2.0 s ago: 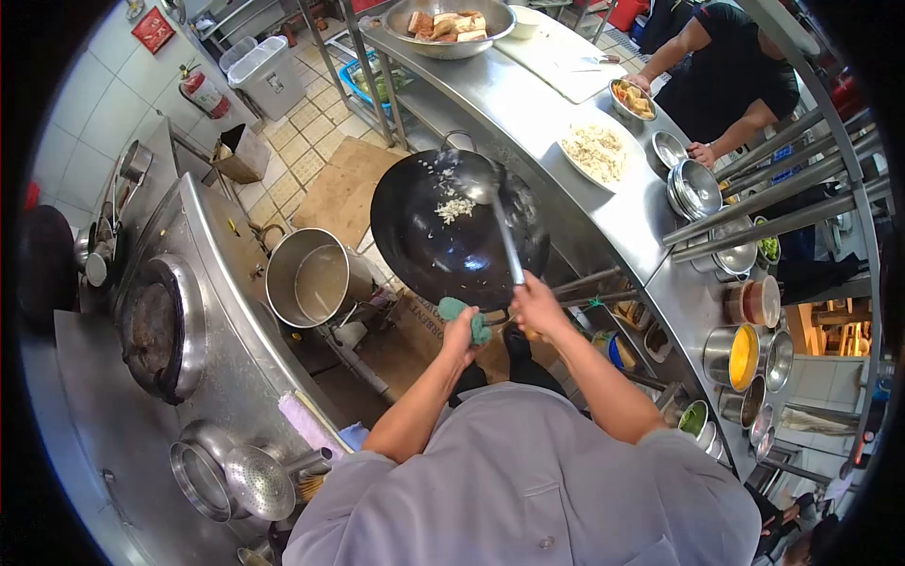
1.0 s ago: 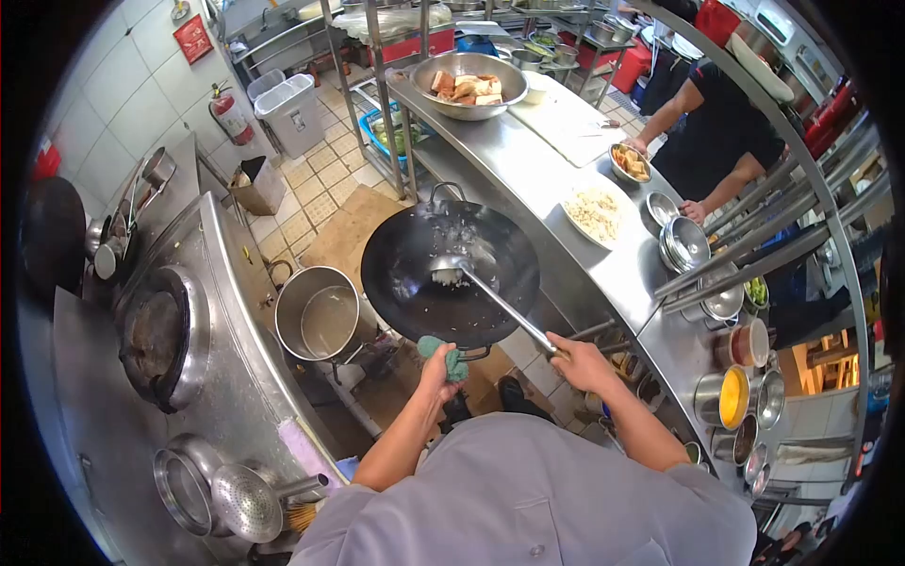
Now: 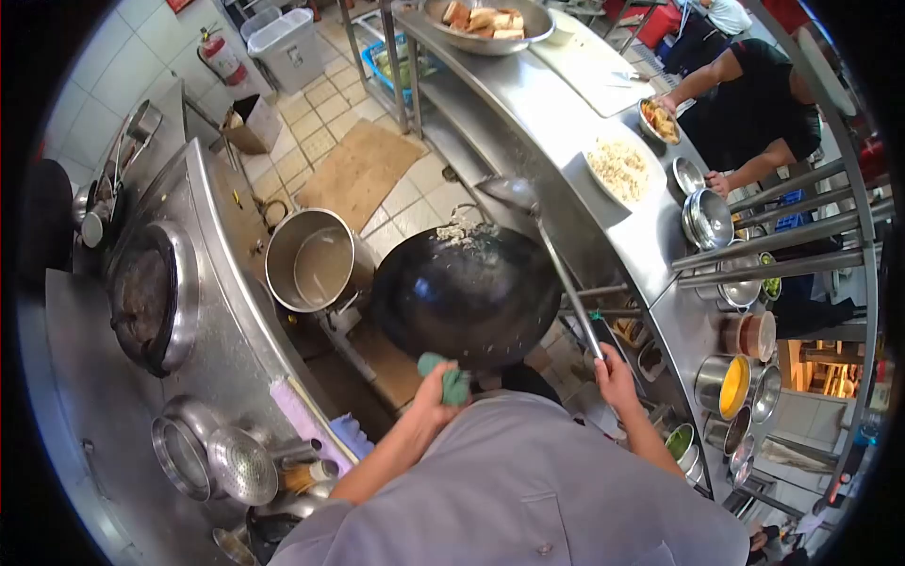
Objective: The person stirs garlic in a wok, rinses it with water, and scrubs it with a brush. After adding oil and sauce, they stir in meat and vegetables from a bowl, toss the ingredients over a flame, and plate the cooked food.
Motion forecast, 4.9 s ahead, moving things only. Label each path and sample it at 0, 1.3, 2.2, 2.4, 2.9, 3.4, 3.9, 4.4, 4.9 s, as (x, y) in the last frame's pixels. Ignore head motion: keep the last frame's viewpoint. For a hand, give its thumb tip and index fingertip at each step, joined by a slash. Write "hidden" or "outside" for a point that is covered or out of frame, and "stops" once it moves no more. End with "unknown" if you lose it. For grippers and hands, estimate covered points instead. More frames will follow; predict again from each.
large black wok: (465, 296) (464, 294) (549, 115) (547, 105) (558, 76) (583, 52) (584, 43) (365, 246) (353, 565)
long steel ladle with wooden grip: (554, 258) (669, 216) (585, 139) (629, 132) (654, 206) (678, 201) (690, 232) (596, 140) (278, 364)
green cloth: (447, 378) (444, 359) (530, 241) (518, 218) (513, 181) (567, 166) (565, 131) (446, 395) outside
left hand: (455, 362)/(458, 368) (453, 344)/(456, 352) (543, 234)/(539, 232) (535, 211)/(529, 205) (527, 169)/(526, 174) (581, 159)/(573, 152) (576, 122)/(568, 120) (422, 375)/(446, 369) outside
right hand: (596, 361)/(600, 346) (636, 360)/(654, 326) (579, 264)/(578, 232) (633, 251)/(636, 221) (702, 290)/(704, 267) (704, 304)/(714, 280) (706, 331)/(716, 313) (650, 256)/(649, 232) (448, 373)/(412, 354)

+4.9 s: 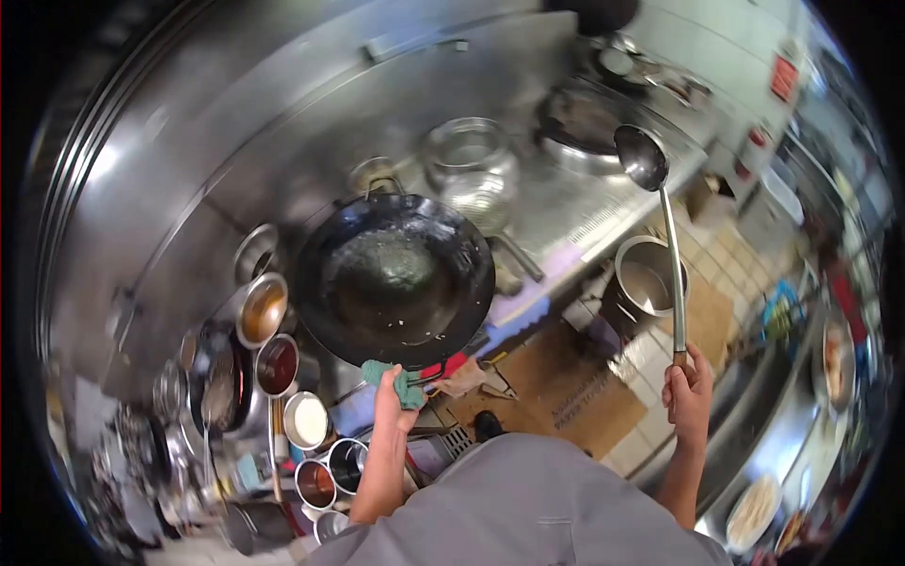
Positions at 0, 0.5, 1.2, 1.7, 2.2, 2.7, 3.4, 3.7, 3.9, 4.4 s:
large black wok: (393, 282) (354, 258) (358, 249) stops
long steel ladle with wooden grip: (672, 241) (412, 170) (358, 157) (437, 110) (424, 127) (388, 175) (378, 257) (363, 246) (390, 163) (463, 125)
green cloth: (393, 382) (357, 331) (396, 353) (439, 342) (429, 345) stops
left hand: (397, 366)/(403, 372) (355, 315)/(366, 319) (403, 340)/(394, 342) (449, 355)/(426, 330) (384, 285)/(382, 289) (380, 289)/(378, 290) (380, 289)/(377, 295) (377, 292)/(375, 294) (379, 349)/(378, 346) (381, 346)/(374, 344)
right hand: (671, 370)/(681, 342) (480, 237)/(473, 206) (364, 149)/(367, 150) (452, 147)/(458, 134) (437, 116)/(438, 117) (428, 164)/(423, 170) (424, 262)/(415, 268) (401, 249)/(401, 259) (430, 182)/(432, 177) (470, 113)/(472, 114)

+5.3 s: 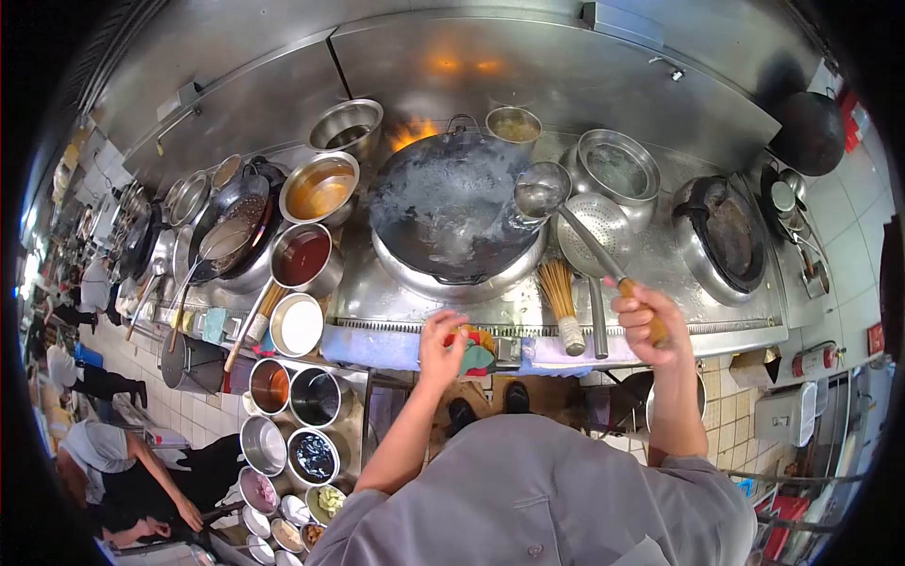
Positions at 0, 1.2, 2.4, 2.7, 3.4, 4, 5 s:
long steel ladle with wooden grip: (583, 235) (438, 260) (451, 226) (438, 225) (527, 257) (606, 321) (612, 311)
bamboo wok brush: (563, 306) (519, 212) (612, 95) (576, 186) (678, 220) (638, 212) (463, 168)
left hand: (464, 335)/(464, 320) (409, 273)/(415, 286) (412, 308)/(404, 300) (413, 315)/(402, 317) (500, 344)/(501, 331) (625, 392)/(627, 371) (455, 281)/(446, 285)
right hand: (644, 285)/(616, 280) (553, 263)/(553, 225) (624, 189)/(653, 150) (598, 248)/(607, 220) (696, 264)/(700, 242) (661, 266)/(668, 241) (480, 183)/(484, 172)

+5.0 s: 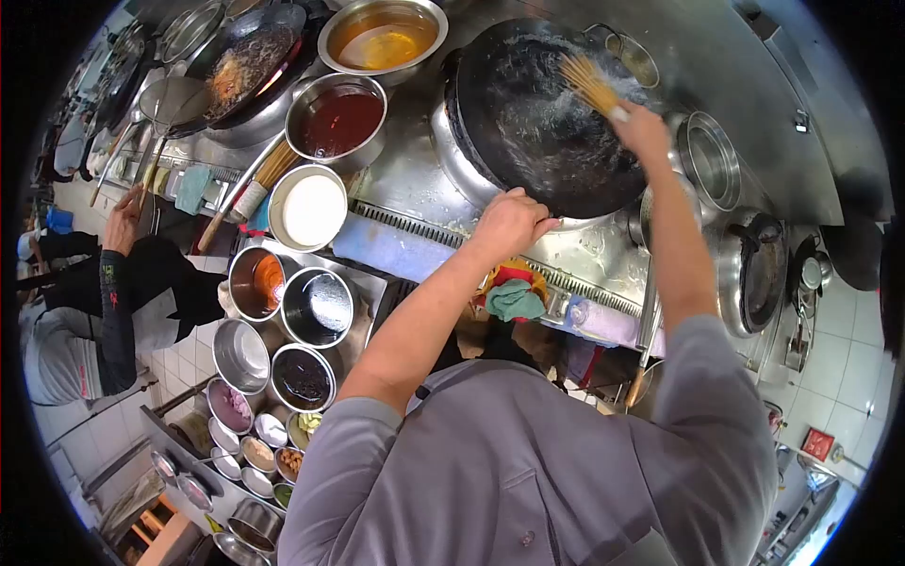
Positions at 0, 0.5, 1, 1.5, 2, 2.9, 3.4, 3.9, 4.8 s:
large black wok: (554, 119) (559, 117) (568, 123) (571, 141) (680, 161) (585, 159) (608, 150) (577, 130) (563, 124)
long steel ladle with wooden grip: (651, 290) (651, 290) (651, 290) (651, 290) (651, 290) (651, 290) (672, 312) (718, 206) (536, 81)
bamboo wok brush: (597, 89) (568, 75) (725, 158) (719, 284) (637, 225) (635, 294) (621, 272) stops
left hand: (554, 225)/(538, 222) (556, 220)/(540, 224) (518, 186)/(514, 196) (489, 149)/(475, 163) (663, 210)/(650, 223) (502, 209)/(494, 232) (583, 237)/(564, 212) (586, 234)/(571, 233) (415, 341)/(412, 338)
right hand: (615, 120)/(619, 108) (586, 110)/(590, 104) (727, 197)/(737, 189) (713, 324)/(719, 313) (648, 292)/(661, 265) (645, 335)/(655, 305) (630, 370)/(636, 361) (670, 284)/(676, 264) (562, 143)/(548, 138)

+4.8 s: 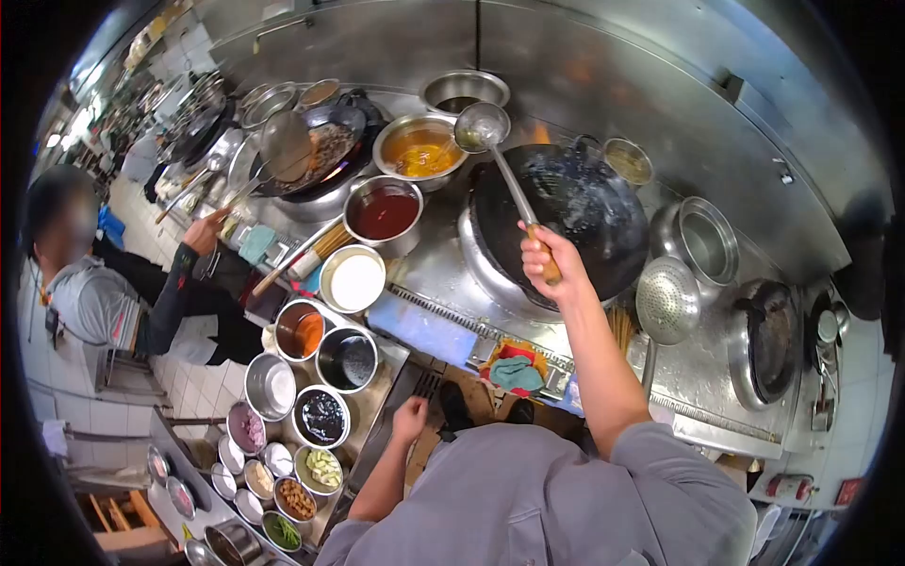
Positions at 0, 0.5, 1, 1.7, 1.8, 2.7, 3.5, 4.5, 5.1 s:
long steel ladle with wooden grip: (511, 183) (629, 269) (493, 172) (415, 257) (411, 257) (493, 257) (597, 299) (582, 295) (582, 295)
left hand: (426, 405)/(425, 405) (451, 404)/(449, 407) (429, 435)/(428, 436) (412, 424)/(414, 428) (410, 421)/(413, 425) (466, 351)/(460, 347) (558, 311)/(554, 306) (506, 514)/(500, 514) (625, 556)/(619, 552)
right hand: (537, 229)/(527, 226) (650, 339)/(639, 324) (517, 221)/(509, 214) (448, 322)/(451, 297) (442, 319)/(444, 300) (528, 337)/(499, 315) (618, 346)/(610, 345) (590, 527)/(586, 520) outside

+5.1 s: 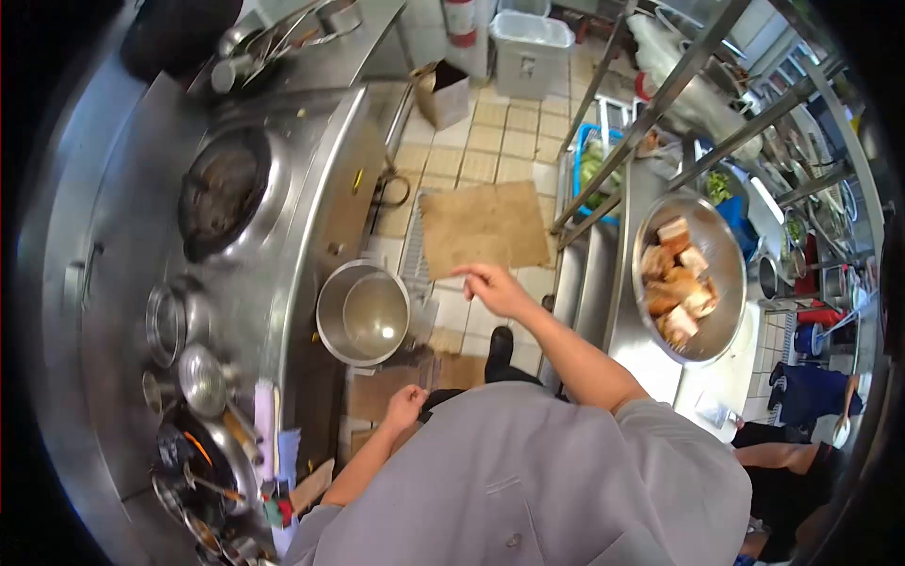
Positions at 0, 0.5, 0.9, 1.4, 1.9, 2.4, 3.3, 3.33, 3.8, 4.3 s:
left hand: (426, 392)/(422, 399) (429, 228)/(425, 231) (462, 43)/(463, 46) outside unknown
right hand: (473, 276)/(457, 272) (502, 92)/(491, 91) (548, 32)/(538, 35) outside unknown

